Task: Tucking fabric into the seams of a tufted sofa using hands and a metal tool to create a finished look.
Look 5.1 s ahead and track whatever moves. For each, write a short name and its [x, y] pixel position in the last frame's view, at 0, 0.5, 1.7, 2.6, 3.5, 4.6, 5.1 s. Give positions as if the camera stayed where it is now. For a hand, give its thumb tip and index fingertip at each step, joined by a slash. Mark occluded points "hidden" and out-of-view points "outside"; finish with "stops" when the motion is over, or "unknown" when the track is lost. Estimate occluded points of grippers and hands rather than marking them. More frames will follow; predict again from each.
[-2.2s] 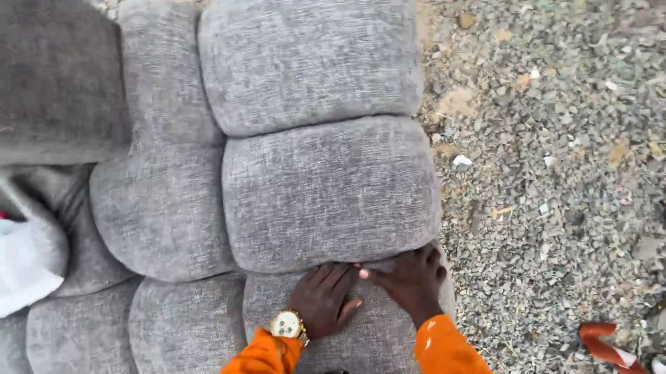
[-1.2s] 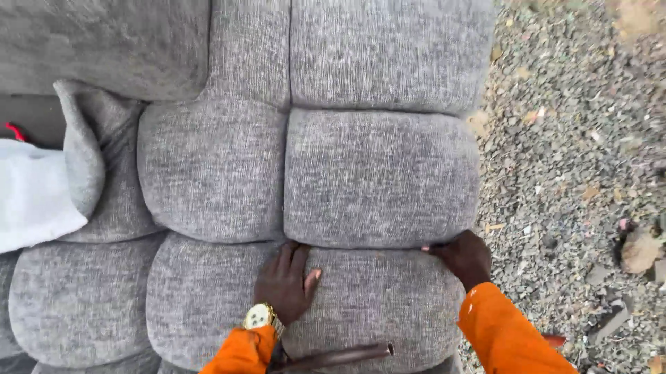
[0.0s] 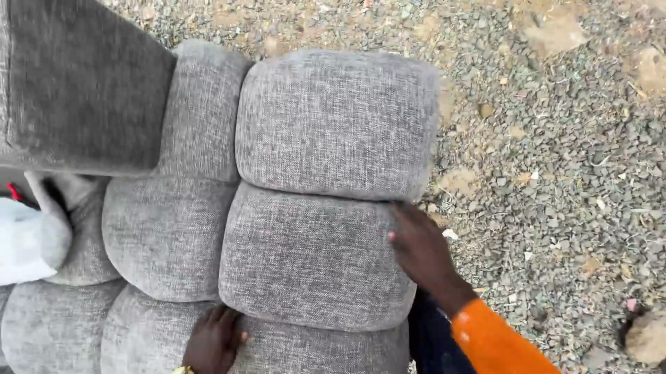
left hand: [241, 325]/[234, 305] [338, 241]/[328, 201] [339, 246]/[333, 208] [336, 247]/[329, 202] [247, 197]/[242, 174] [249, 196]/[232, 182] [238, 200]/[225, 185]
right hand: [398, 235]/[393, 205] [385, 225]/[389, 219] [389, 215]/[379, 209] [393, 218]/[388, 212] [265, 196]/[248, 170] [307, 202]/[296, 172] [238, 201]/[229, 174]

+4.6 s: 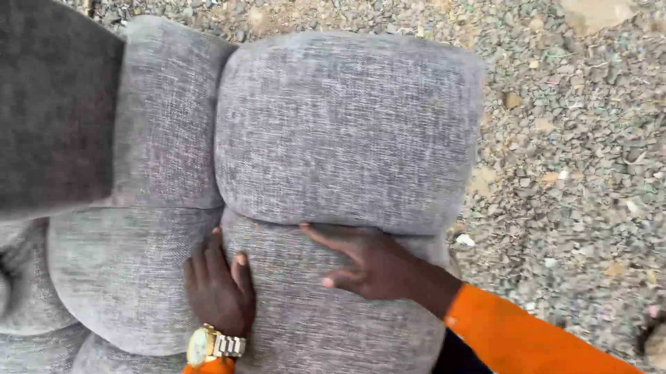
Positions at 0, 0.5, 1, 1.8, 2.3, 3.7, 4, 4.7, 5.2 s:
left hand: [243, 258]/[220, 232] [229, 251]/[212, 229] [241, 227]/[248, 218] [226, 223]/[233, 218] [223, 247]/[226, 230] outside/[93, 371] outside outside/[69, 364] outside/[67, 363]
right hand: [325, 284]/[306, 228] [229, 259]/[216, 220] [283, 261]/[252, 229] [288, 276]/[273, 229] [280, 282]/[257, 245] [220, 345]/[215, 275] outside outside/[111, 372] outside

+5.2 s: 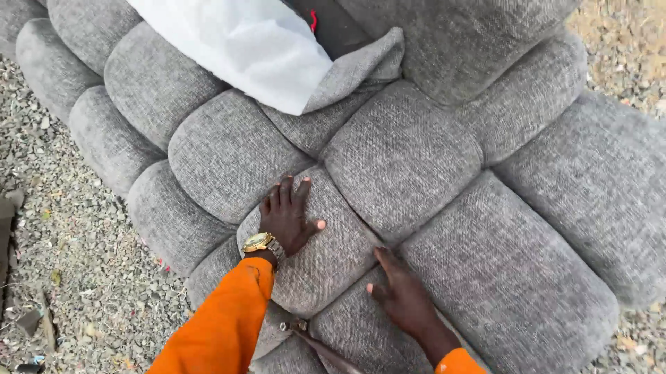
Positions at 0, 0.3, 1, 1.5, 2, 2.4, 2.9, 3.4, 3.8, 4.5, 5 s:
left hand: [326, 222]/[311, 177] [327, 227]/[341, 184] [327, 225]/[335, 183] [336, 217]/[342, 181] [331, 223]/[336, 184] [332, 222]/[335, 184] [331, 222]/[336, 182] [313, 175]/[301, 144] [259, 129]/[254, 103] [245, 138]/[253, 105] [245, 142]/[259, 98]
right hand: [373, 277]/[376, 237] [427, 167]/[431, 158] [405, 174]/[422, 160] [407, 174]/[421, 162] [407, 173]/[422, 161] [407, 174]/[422, 163] [408, 174]/[421, 162] [404, 179]/[420, 164] [402, 177]/[423, 166] stops

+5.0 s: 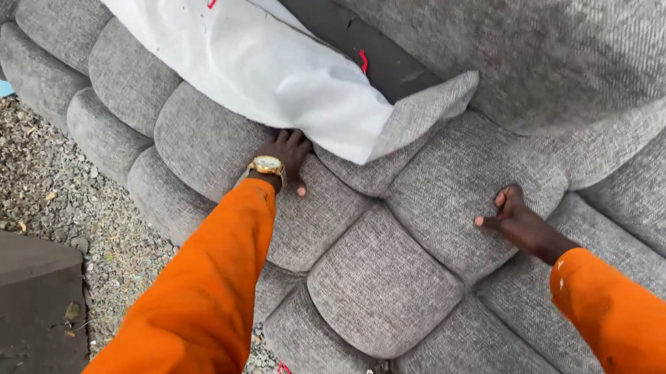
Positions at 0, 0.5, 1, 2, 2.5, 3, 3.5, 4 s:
left hand: [303, 194]/[309, 147] [299, 244]/[254, 237] [316, 306]/[296, 288] outside outside outside outside [344, 369]/[328, 346]
right hand: [477, 219]/[499, 203] [480, 231]/[501, 215] [478, 252]/[498, 228] outside outside outside outside outside/[395, 350]

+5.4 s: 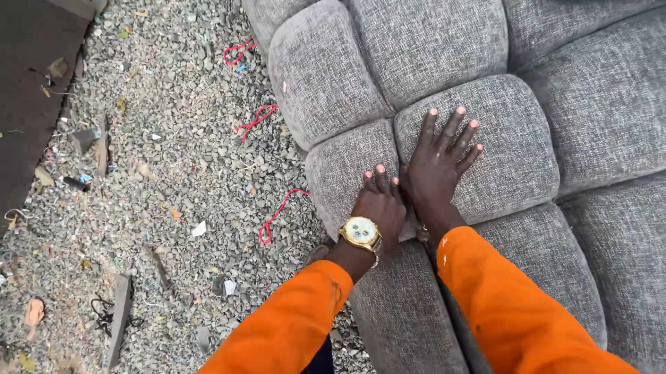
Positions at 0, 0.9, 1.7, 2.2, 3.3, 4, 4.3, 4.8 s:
left hand: [393, 217]/[393, 178] [384, 231]/[397, 183] [363, 237]/[396, 193] [359, 87]/[374, 63] [363, 74]/[373, 69] [368, 64]/[374, 56] [351, 96]/[367, 72] outside
right hand: [410, 165]/[434, 109] [396, 138]/[412, 107] [393, 117]/[401, 105] [392, 109]/[405, 105] [398, 95]/[408, 100] [398, 93]/[411, 95] [395, 101]/[408, 91] [394, 102]/[408, 93]

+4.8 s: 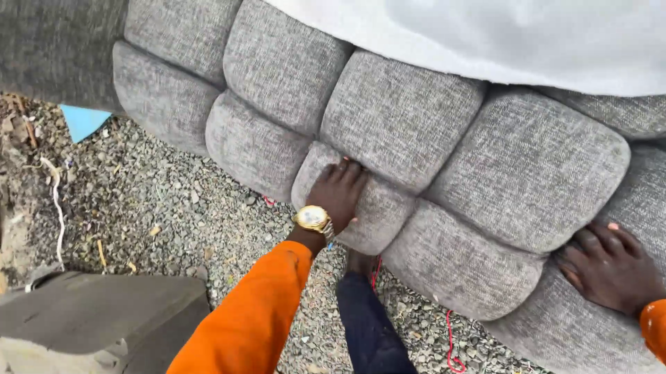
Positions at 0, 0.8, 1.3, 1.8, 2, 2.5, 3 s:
left hand: [352, 218]/[366, 174] [350, 206]/[355, 161] [311, 187]/[328, 144] [304, 183]/[324, 140] [305, 181]/[324, 133] [308, 184]/[326, 139] [306, 182]/[322, 139]
right hand: [560, 265]/[565, 248] [362, 206]/[362, 179] [332, 187]/[346, 172] [305, 183]/[334, 155] [306, 180]/[337, 153] [314, 175]/[337, 146] [310, 173]/[337, 146]

